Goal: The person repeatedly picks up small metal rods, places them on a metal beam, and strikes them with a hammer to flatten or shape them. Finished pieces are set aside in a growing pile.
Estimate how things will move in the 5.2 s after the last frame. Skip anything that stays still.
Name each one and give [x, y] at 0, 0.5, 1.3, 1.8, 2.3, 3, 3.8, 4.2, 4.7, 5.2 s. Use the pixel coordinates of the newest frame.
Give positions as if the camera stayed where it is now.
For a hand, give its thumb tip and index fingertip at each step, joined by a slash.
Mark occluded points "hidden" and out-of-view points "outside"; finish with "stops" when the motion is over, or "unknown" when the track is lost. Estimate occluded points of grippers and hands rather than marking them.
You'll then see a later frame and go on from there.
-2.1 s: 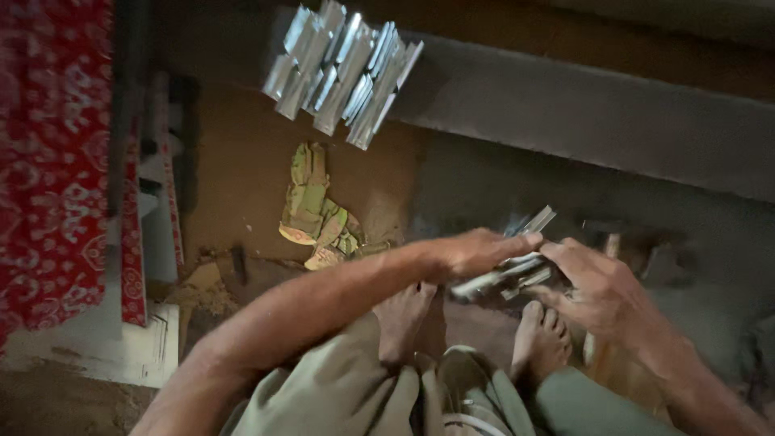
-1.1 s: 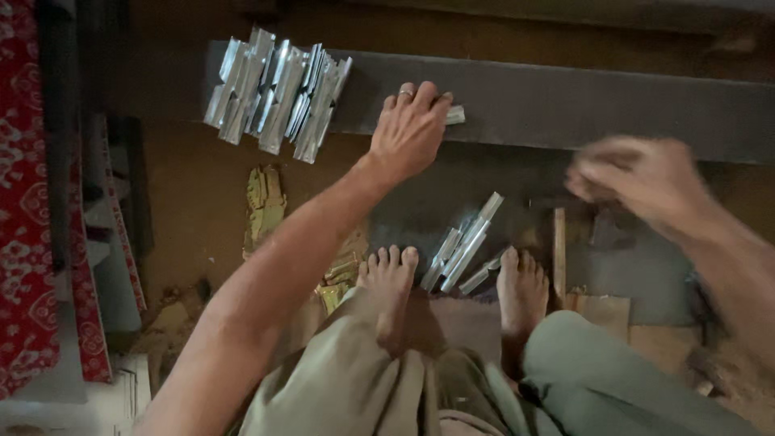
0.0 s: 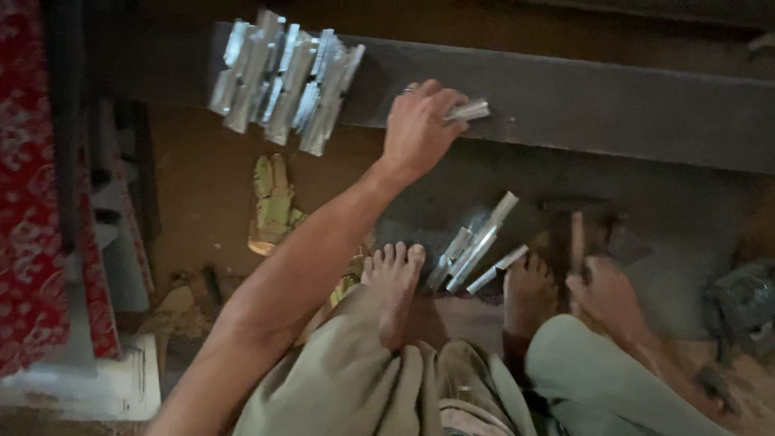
wooden-handled hammer: [578, 245] [562, 180] [570, 135] [590, 154] [594, 151] [574, 151] [602, 198] [580, 253] stops
notched folded metal strip: [448, 116] [450, 114] [453, 114] [478, 123] [479, 124] [479, 126] [464, 111] [452, 116] [452, 101] [431, 112]
left hand: [463, 127]/[462, 103] [464, 125]/[463, 103] [467, 123]/[466, 96] [491, 137]/[495, 109] [490, 138]/[494, 110] [490, 139]/[494, 112] [477, 124]/[465, 92] [444, 130]/[460, 122] [447, 121]/[439, 88] [444, 123]/[437, 95]
right hand: [575, 274]/[587, 274] [587, 235]/[586, 235] [571, 189]/[574, 195] [587, 213]/[595, 221] [583, 204]/[592, 209] [574, 206]/[582, 211] [579, 241]/[580, 252] [506, 271]/[512, 279] [531, 189]/[533, 192] [507, 128]/[517, 121]

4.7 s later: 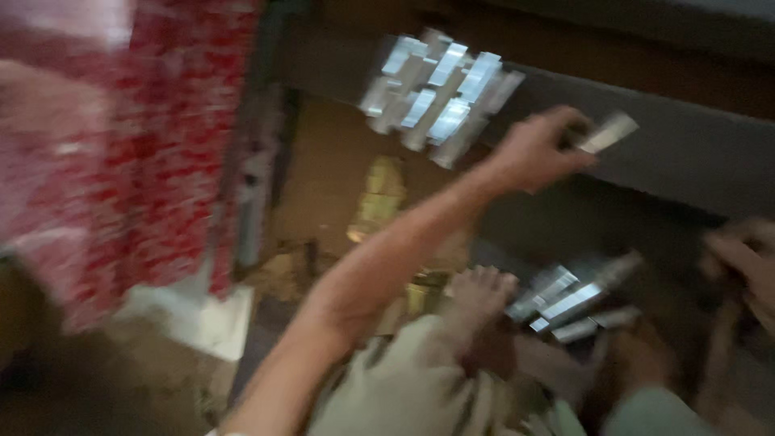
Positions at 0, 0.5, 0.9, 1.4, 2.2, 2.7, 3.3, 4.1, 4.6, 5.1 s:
wooden-handled hammer: [723, 339] [723, 339] [723, 339] [728, 336] [678, 196] outside [773, 238] outside outside [768, 242]
notched folded metal strip: [598, 142] [572, 150] [563, 155] [565, 158] [565, 157] [622, 172] [619, 176] stops
left hand: [587, 162]/[584, 126] [584, 163]/[582, 133] [579, 167]/[587, 136] [582, 169]/[584, 143] [580, 170]/[585, 142] [635, 189]/[645, 160] [631, 192]/[644, 164] stops
right hand: [665, 255]/[665, 259] [656, 182]/[669, 177] [725, 266]/[728, 289] [732, 375]/[736, 379] [675, 246]/[688, 249] [752, 303]/[752, 314] [734, 287]/[743, 291] [738, 285]/[751, 294] [764, 284]/[727, 306] [723, 276]/[725, 293]

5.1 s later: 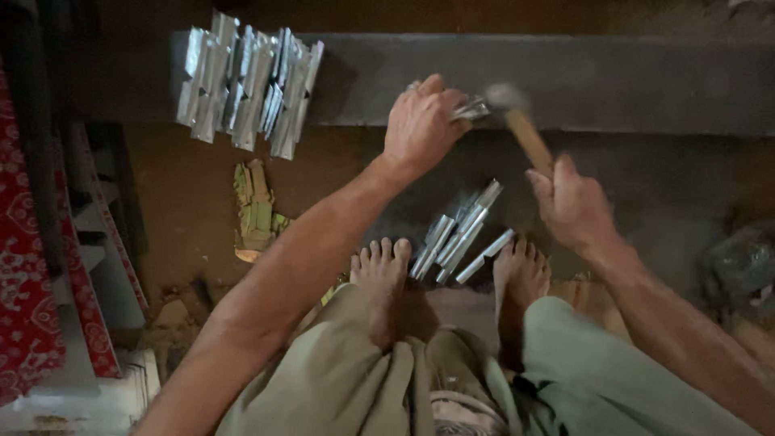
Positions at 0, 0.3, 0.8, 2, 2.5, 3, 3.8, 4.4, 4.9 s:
wooden-handled hammer: [528, 137] [590, 161] [517, 134] [547, 235] [547, 235] [547, 235] [547, 235] [567, 224] [516, 170]
notched folded metal strip: [452, 115] [433, 116] [433, 115] [229, 92] stops
notched folded metal strip: [486, 256] [486, 256] [486, 256] [474, 261] [461, 199] [406, 144] [394, 110] [399, 114] [398, 114]
left hand: [466, 128]/[463, 101] [446, 127]/[440, 99] [446, 124]/[443, 97] [443, 223]/[439, 208] [459, 198]/[462, 187] [420, 143]/[416, 140] [406, 122]/[403, 94] [412, 123]/[407, 99] [415, 122]/[409, 97]
right hand: [550, 173]/[556, 186] [577, 199]/[582, 211] [524, 170]/[537, 183] [495, 252]/[491, 242] [478, 203]/[480, 194] [505, 175]/[495, 172] [482, 109]/[498, 104] [568, 278]/[586, 273] [554, 224]/[560, 217]

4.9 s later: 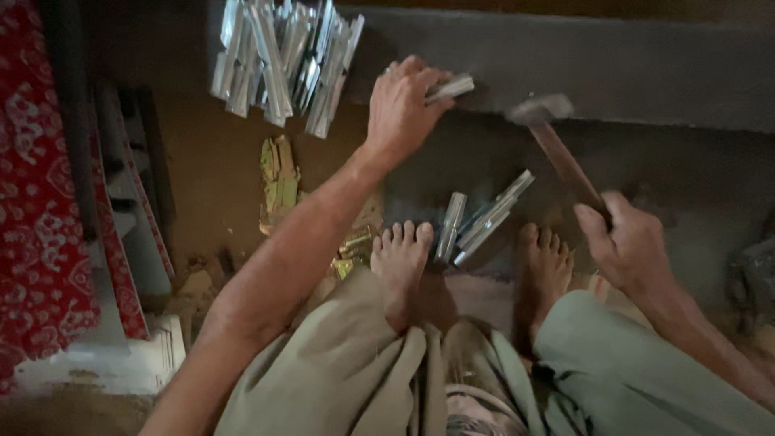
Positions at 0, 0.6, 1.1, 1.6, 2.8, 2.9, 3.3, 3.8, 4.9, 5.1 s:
wooden-handled hammer: [562, 159] [520, 111] [593, 135] [649, 153] [636, 123] [594, 132] [606, 135] [605, 140] [600, 223] [600, 223]
notched folded metal strip: [437, 94] [440, 94] [445, 90] [496, 98] [497, 102] [498, 103] [497, 102] [496, 99] [446, 81] [447, 87]
left hand: [451, 104]/[448, 77] [451, 106]/[449, 75] [455, 104]/[451, 75] [505, 114]/[510, 83] [504, 116]/[512, 85] [503, 116]/[511, 85] [506, 114]/[509, 87] [505, 104]/[505, 75] [453, 102]/[452, 55] [455, 101]/[460, 68]
right hand: [587, 216]/[593, 210] [553, 165]/[568, 167] [608, 138]/[580, 164] [633, 195]/[631, 210] [604, 167]/[618, 171] [593, 173]/[611, 176] [611, 174]/[590, 198] [596, 184]/[591, 206] [577, 123]/[576, 115] [546, 88]/[543, 79]

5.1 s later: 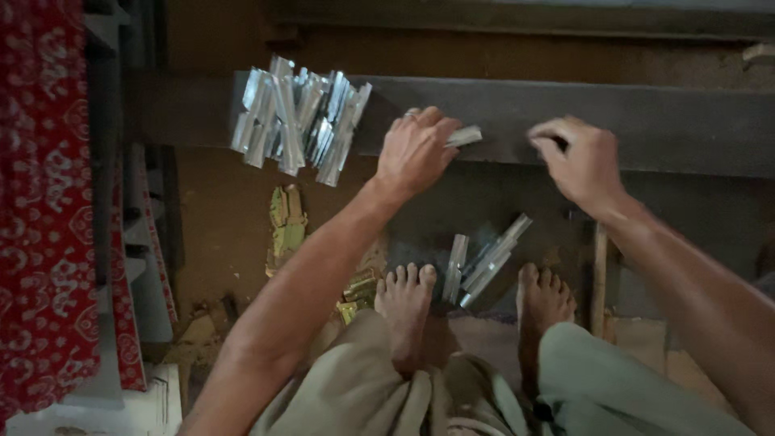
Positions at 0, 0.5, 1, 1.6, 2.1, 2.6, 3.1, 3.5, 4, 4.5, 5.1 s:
wooden-handled hammer: [599, 264] [599, 264] [596, 250] [536, 158] [618, 168] [608, 175] [599, 171] [606, 168] [570, 170] [656, 190] [609, 253]
notched folded metal strip: [446, 142] [452, 146] [454, 147] [456, 146] [475, 143] [493, 149] [494, 151] [494, 150] [493, 153] [494, 152] [309, 105]
left hand: [454, 154]/[457, 125] [460, 156]/[460, 131] [465, 157]/[464, 135] [465, 156]/[463, 133] [481, 157]/[480, 130] [500, 162]/[503, 137] [500, 163]/[504, 136] [500, 164]/[504, 138] [500, 162]/[504, 139] [501, 165]/[504, 138] [334, 108]/[312, 86]
right hand: [536, 142]/[533, 134] [594, 255]/[613, 255] [608, 283]/[614, 280] [551, 198]/[564, 210] [610, 216]/[618, 233] [607, 225]/[619, 241] [589, 215]/[604, 223] [591, 209]/[607, 216] [587, 215]/[606, 224] [616, 221]/[616, 223] [619, 267]/[619, 284]

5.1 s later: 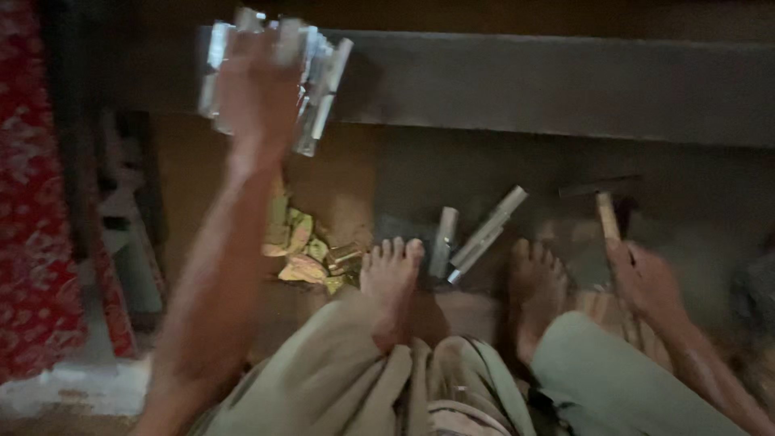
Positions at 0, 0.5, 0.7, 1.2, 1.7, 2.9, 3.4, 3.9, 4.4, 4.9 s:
wooden-handled hammer: [610, 226] [610, 250] [610, 250] [610, 250] [610, 250] [621, 247] [576, 159] [532, 131] [617, 139] [565, 142]
notched folded metal strip: [281, 61] [275, 87] stops
notched folded metal strip: [443, 242] [443, 242] [439, 243] [429, 207] [434, 91] [442, 110] [443, 109] [443, 109] [476, 111] [477, 113]
left hand: [310, 64]/[283, 38] [429, 185]/[416, 175] [448, 244]/[432, 232] [437, 207]/[429, 196] [437, 91]/[461, 59] [459, 123]/[457, 93] [459, 122]/[457, 92] [456, 123]/[456, 92] [488, 126]/[491, 92] [487, 127]/[491, 94]
right hand: [620, 241]/[619, 258] [513, 267]/[514, 275] [511, 274]/[513, 281] [515, 273]/[517, 277] [570, 243]/[571, 247] [611, 281]/[636, 289] [585, 210]/[594, 214] [551, 179]/[566, 180] [612, 194]/[621, 209] [581, 192]/[596, 193]

